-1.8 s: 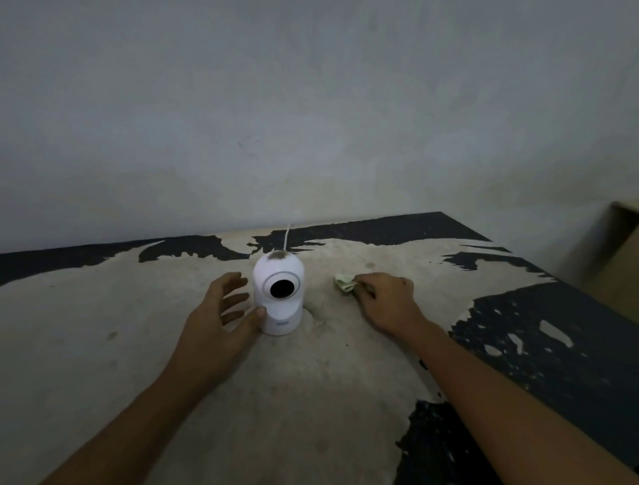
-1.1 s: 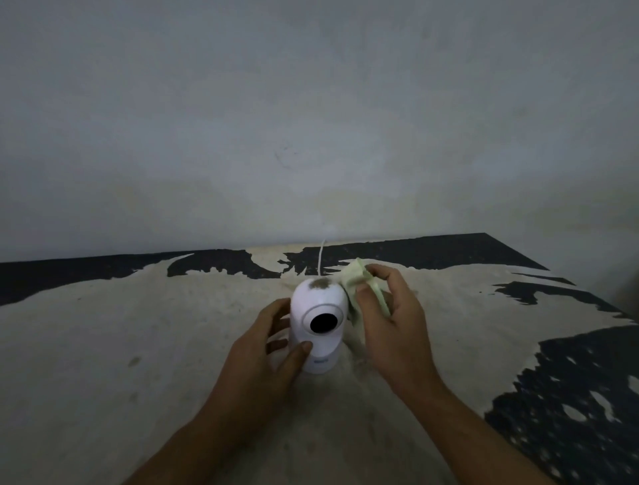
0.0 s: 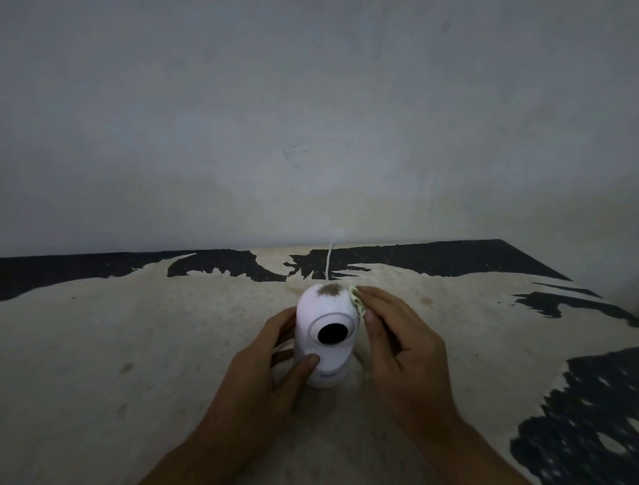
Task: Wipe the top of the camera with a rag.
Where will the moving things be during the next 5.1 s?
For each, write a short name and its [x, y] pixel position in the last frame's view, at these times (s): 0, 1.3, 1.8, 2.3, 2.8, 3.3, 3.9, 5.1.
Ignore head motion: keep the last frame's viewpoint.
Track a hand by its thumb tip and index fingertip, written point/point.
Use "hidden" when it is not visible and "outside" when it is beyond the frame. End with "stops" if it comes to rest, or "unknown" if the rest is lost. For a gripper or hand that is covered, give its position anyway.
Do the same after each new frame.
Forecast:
light green rag: [358, 305] [362, 319] [330, 318] [352, 305] [336, 316] [334, 324] [354, 318] [357, 304]
left hand: [323, 361]/[313, 311] [322, 360]/[309, 303] [323, 359]/[307, 307] [323, 358]/[308, 301] [325, 357]/[309, 303] [320, 349]/[301, 301] [324, 358]/[308, 304] [322, 352]/[302, 309]
right hand: [373, 315]/[362, 291] [348, 324]/[348, 298] [342, 339]/[340, 306] [366, 322]/[359, 296] [350, 327]/[345, 306] [342, 346]/[337, 320] [358, 331]/[356, 311] [365, 321]/[356, 298]

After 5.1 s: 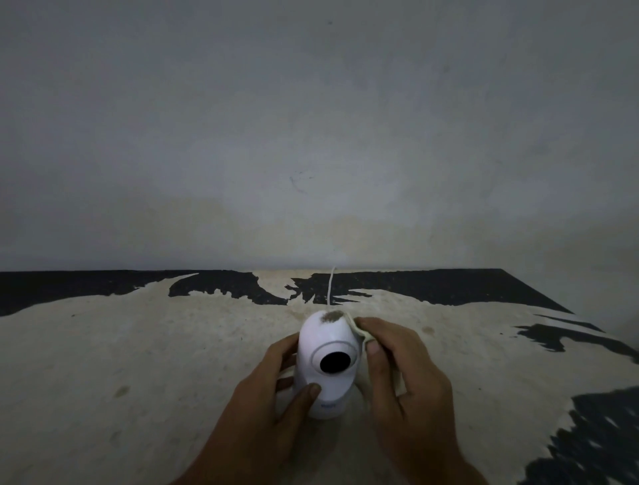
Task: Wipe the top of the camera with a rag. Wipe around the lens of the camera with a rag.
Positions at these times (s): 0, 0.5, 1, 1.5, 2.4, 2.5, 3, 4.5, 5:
light green rag: [360, 333] [357, 337] [354, 329] [359, 325] [367, 364] [361, 345] [370, 354] [348, 334] [341, 333]
right hand: [369, 351]/[360, 326] [374, 348]/[358, 325] [368, 337]/[355, 316] [369, 332]/[352, 315] [365, 327]/[345, 314] [364, 327]/[345, 308] [370, 334]/[355, 316] [360, 341]/[350, 315] [352, 353]/[349, 320]

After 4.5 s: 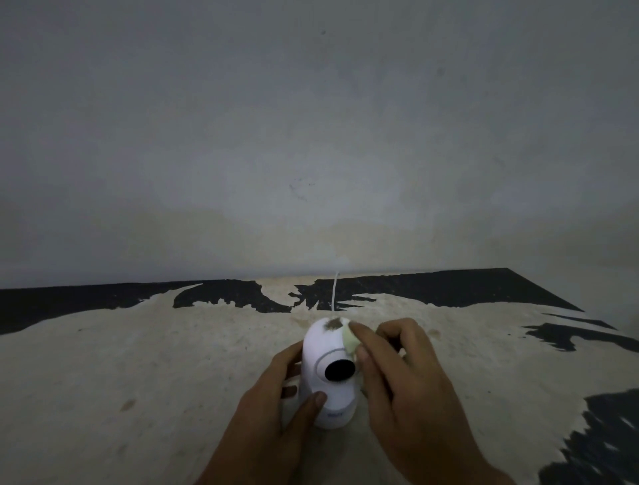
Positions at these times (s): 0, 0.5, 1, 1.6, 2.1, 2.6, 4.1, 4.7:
light green rag: [350, 340] [344, 339] [334, 341] [353, 334] [331, 341] [295, 372] [358, 327] [336, 336]
left hand: [331, 385]/[307, 336] [332, 386]/[310, 339] [324, 381]/[305, 336] [343, 390]/[306, 334] [353, 395]/[317, 339] [320, 370]/[305, 358] [334, 387]/[311, 343] [330, 395]/[309, 337]
right hand: [362, 347]/[352, 321] [355, 360]/[351, 326] [331, 369]/[333, 329] [366, 346]/[357, 322] [334, 359]/[327, 333] [307, 387]/[294, 365] [375, 338]/[356, 316] [361, 344]/[346, 318]

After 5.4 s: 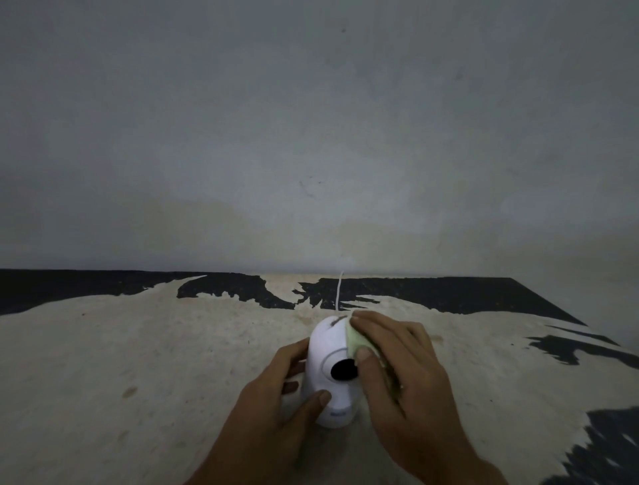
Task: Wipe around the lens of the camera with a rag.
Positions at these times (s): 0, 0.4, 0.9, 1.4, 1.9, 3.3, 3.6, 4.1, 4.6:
light green rag: [358, 341] [364, 336] [348, 335] [359, 320] [370, 329] [347, 369] [355, 365] [372, 419] [348, 422]
left hand: [335, 394]/[314, 336] [339, 386]/[318, 342] [339, 387]/[319, 340] [338, 391]/[321, 340] [338, 389]/[322, 340] [340, 384]/[313, 344] [345, 393]/[320, 345] stops
right hand: [365, 351]/[358, 317] [375, 352]/[364, 324] [369, 343]/[351, 321] [375, 334]/[353, 317] [379, 329]/[358, 322] [356, 378]/[352, 371] [364, 377]/[361, 368] [364, 406]/[366, 403] [340, 430]/[341, 428]

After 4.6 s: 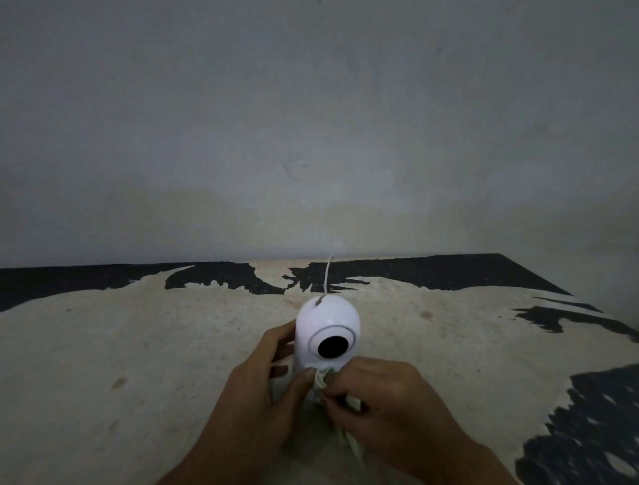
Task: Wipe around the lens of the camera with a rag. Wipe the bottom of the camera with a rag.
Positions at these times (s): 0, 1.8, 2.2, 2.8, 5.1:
light green rag: [336, 398] [318, 340] [317, 337] [314, 336] hidden
left hand: [323, 368]/[307, 329] [319, 363]/[327, 327] [343, 372]/[327, 319] [327, 348]/[316, 311] unknown
right hand: [329, 406]/[329, 403] [362, 331]/[358, 306] [353, 336]/[353, 303] stops

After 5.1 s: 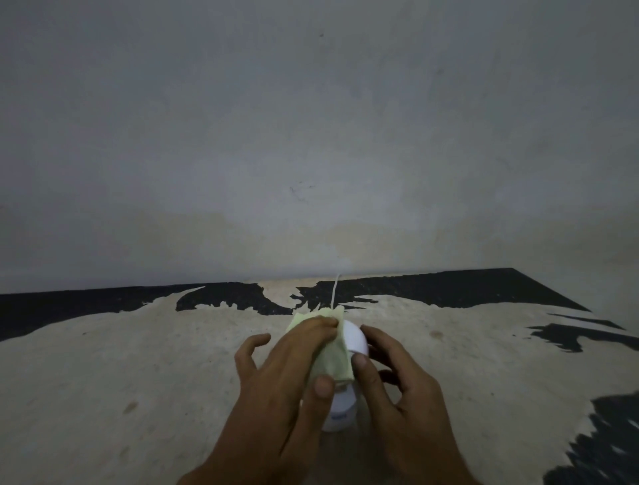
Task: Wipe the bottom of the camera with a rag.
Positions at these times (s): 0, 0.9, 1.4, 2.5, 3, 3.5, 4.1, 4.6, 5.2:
light green rag: hidden [306, 347] [305, 352] hidden hidden [312, 352] [309, 386] [339, 346] [304, 372]
right hand: [360, 361]/[358, 325] [356, 356]/[357, 326] [358, 356]/[358, 326] [329, 404]/[354, 336] [331, 402]/[354, 331] [332, 403]/[354, 334] [331, 402]/[352, 334] [336, 400]/[353, 337] [337, 401]/[355, 333]

